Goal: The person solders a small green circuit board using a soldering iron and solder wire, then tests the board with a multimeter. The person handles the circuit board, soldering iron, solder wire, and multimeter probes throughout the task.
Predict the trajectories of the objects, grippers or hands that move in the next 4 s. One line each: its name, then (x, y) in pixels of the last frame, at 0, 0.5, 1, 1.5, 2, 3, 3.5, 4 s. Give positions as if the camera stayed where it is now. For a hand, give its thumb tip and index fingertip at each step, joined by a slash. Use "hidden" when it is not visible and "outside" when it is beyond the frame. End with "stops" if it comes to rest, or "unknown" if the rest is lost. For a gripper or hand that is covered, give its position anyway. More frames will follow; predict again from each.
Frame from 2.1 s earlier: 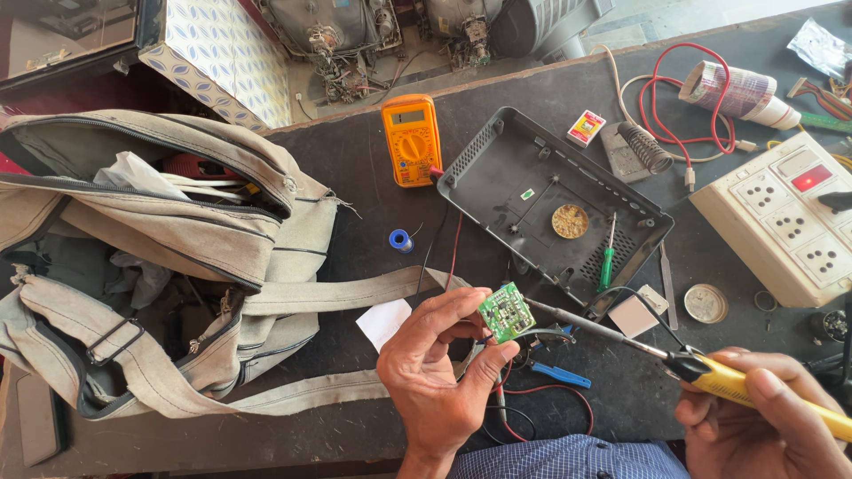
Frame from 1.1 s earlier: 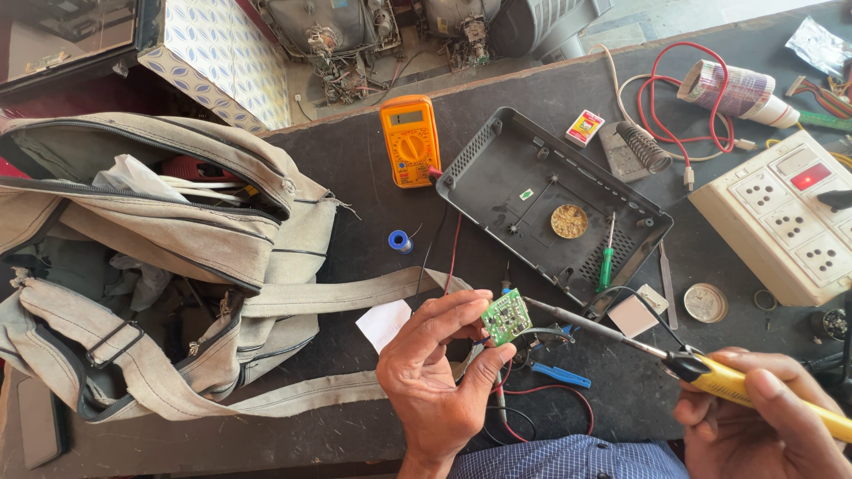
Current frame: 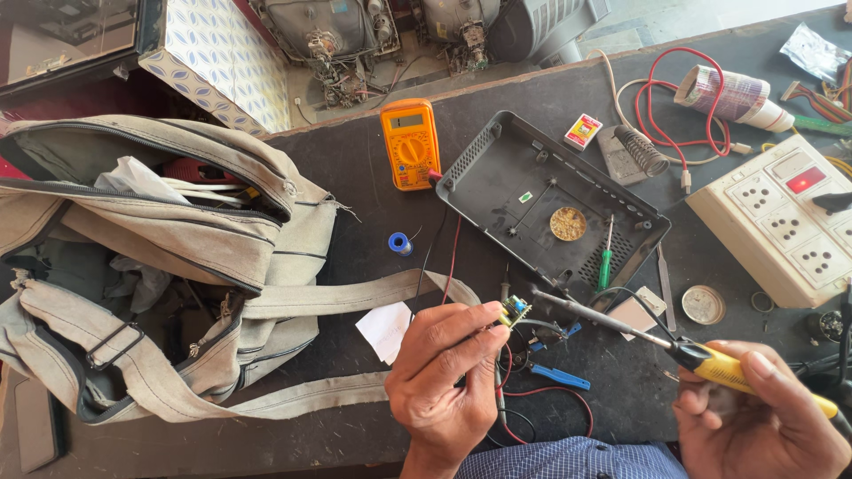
small green circuit board: (513, 311) (513, 314) (479, 290) (481, 221) (499, 200) (499, 208) stops
yellow-handled soldering iron: (706, 361) (707, 357) (749, 329) (730, 276) (715, 262) (657, 254) stops
black power plug: hidden hidden hidden hidden hidden hidden (815, 295) outside
left hand: (505, 335)/(504, 328) (512, 337)/(498, 314) (485, 318)/(456, 278) (481, 243)/(466, 210) (498, 209)/(489, 181) (480, 312)/(471, 283) (520, 333)/(517, 312) (483, 344)/(474, 324)
right hand: (767, 371)/(722, 365) (767, 371)/(727, 364) (812, 355)/(775, 342) (766, 287)/(746, 281) (753, 272)/(728, 268) (721, 305)/(699, 292) (799, 307)/(833, 297) outside

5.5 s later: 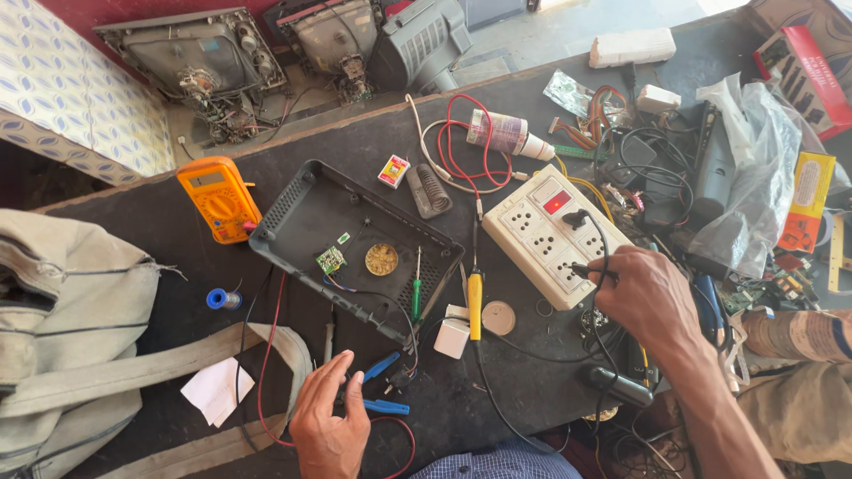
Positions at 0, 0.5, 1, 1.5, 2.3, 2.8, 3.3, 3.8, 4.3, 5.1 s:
orange digital multimeter: (220, 201) (220, 201) (220, 201) (220, 201) (220, 201) (220, 201) (228, 204) (241, 206) (234, 201) (230, 199)
left hand: (357, 376)/(346, 353) (317, 399)/(306, 379) (259, 437)/(247, 418) (279, 445)/(274, 436) (249, 465)/(249, 454) (213, 338)/(214, 336) (228, 216)/(230, 200) (247, 212)/(244, 202) (247, 201)/(244, 215) (240, 202)/(245, 217)
right hand: (603, 282)/(591, 270) (592, 273)/(589, 270) (604, 288)/(594, 281) (594, 324)/(587, 313) (335, 414)/(314, 390) (323, 418)/(307, 395) (260, 258)/(230, 233) (249, 188)/(230, 157) stops

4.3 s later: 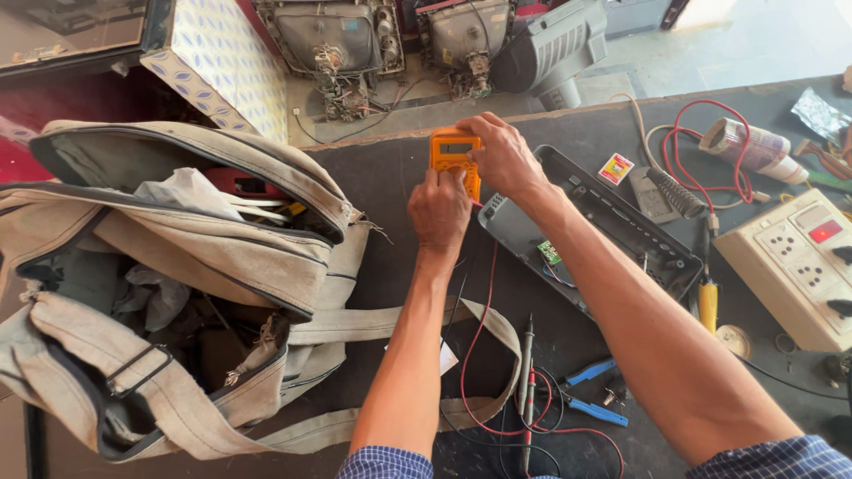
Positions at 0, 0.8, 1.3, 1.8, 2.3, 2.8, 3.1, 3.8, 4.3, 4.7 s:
yellow-handled soldering iron: (707, 293) (707, 293) (707, 293) (707, 293) (713, 297) (739, 279) (709, 238) (698, 231) stops
left hand: (462, 170)/(451, 184) (458, 169)/(452, 186) (443, 167)/(446, 187) (444, 173)/(436, 191) (437, 179)/(426, 194) (433, 181)/(423, 194) (432, 186)/(424, 194) (458, 177)/(449, 184) (452, 172)/(451, 186) (447, 182)/(444, 197)
right hand: (471, 156)/(460, 124) (472, 156)/(461, 124) (459, 155)/(450, 126) (512, 181)/(516, 142) (720, 319)/(730, 303) (755, 302)/(761, 278) (723, 257)/(726, 239) (589, 227)/(598, 190) (473, 171)/(459, 133) (484, 180)/(482, 136)

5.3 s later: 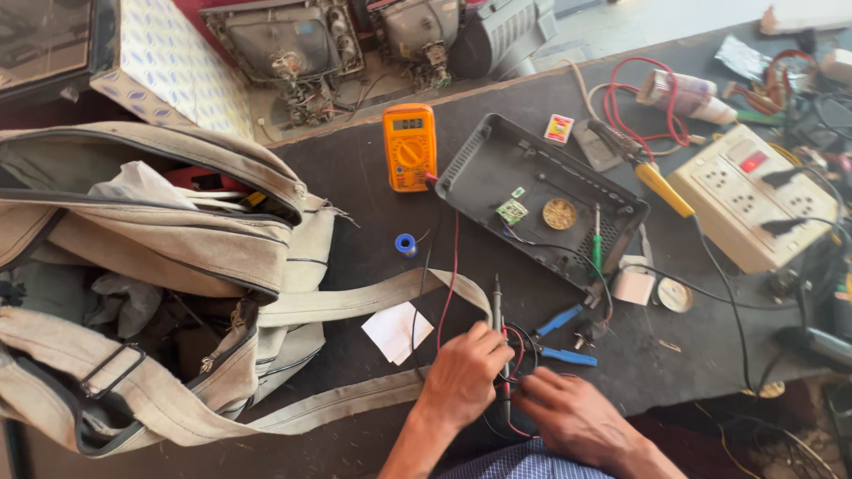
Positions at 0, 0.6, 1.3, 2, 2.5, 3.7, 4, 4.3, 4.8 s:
gray test probe with red tip and lead: (507, 379) (525, 382) (622, 326) (584, 270) (569, 263) (581, 245) (581, 248) stops
gray test probe with black lead: (497, 315) (493, 326) (413, 250) (455, 265) (500, 271) (489, 267) (492, 273) (483, 269) (484, 268)
left hand: (493, 366)/(502, 360) (496, 363)/(508, 352) (414, 275)/(419, 261) (455, 253)/(458, 241) (514, 274)/(514, 256) (501, 246)/(490, 240) (505, 248)/(494, 239) (496, 245)/(488, 235) (496, 244)/(490, 233)
right hand: (536, 418)/(513, 395) (550, 433)/(533, 407) (660, 340)/(647, 325) (581, 258)/(582, 244) (565, 247)/(570, 235) (582, 231)/(580, 218) (579, 231)/(578, 221) (582, 233)/(578, 226) (581, 235)/(577, 228)

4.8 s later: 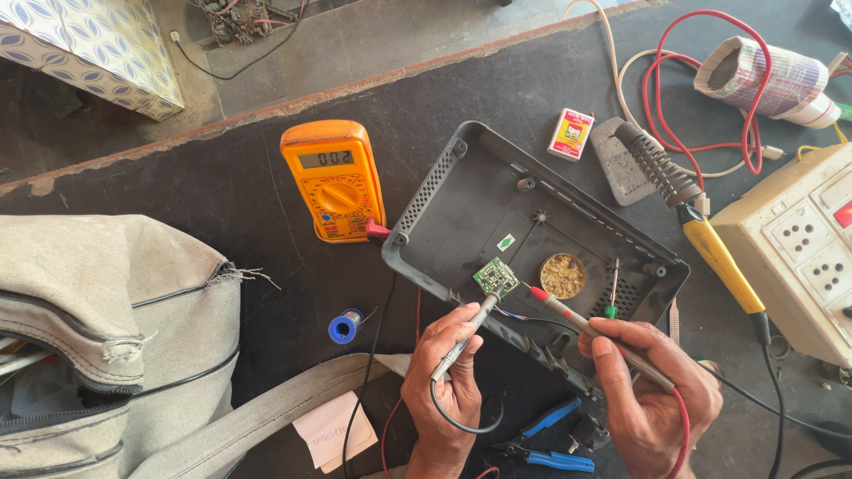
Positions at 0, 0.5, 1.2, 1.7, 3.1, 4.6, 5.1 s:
gray test probe with black lead: (463, 338) (469, 336) (471, 336) (476, 338) (487, 347) stops
left hand: (478, 334)/(469, 325) (483, 334)/(476, 323) (485, 335)/(477, 323) (484, 336)/(479, 327) (499, 343)/(493, 335) (503, 345)/(495, 333) unknown

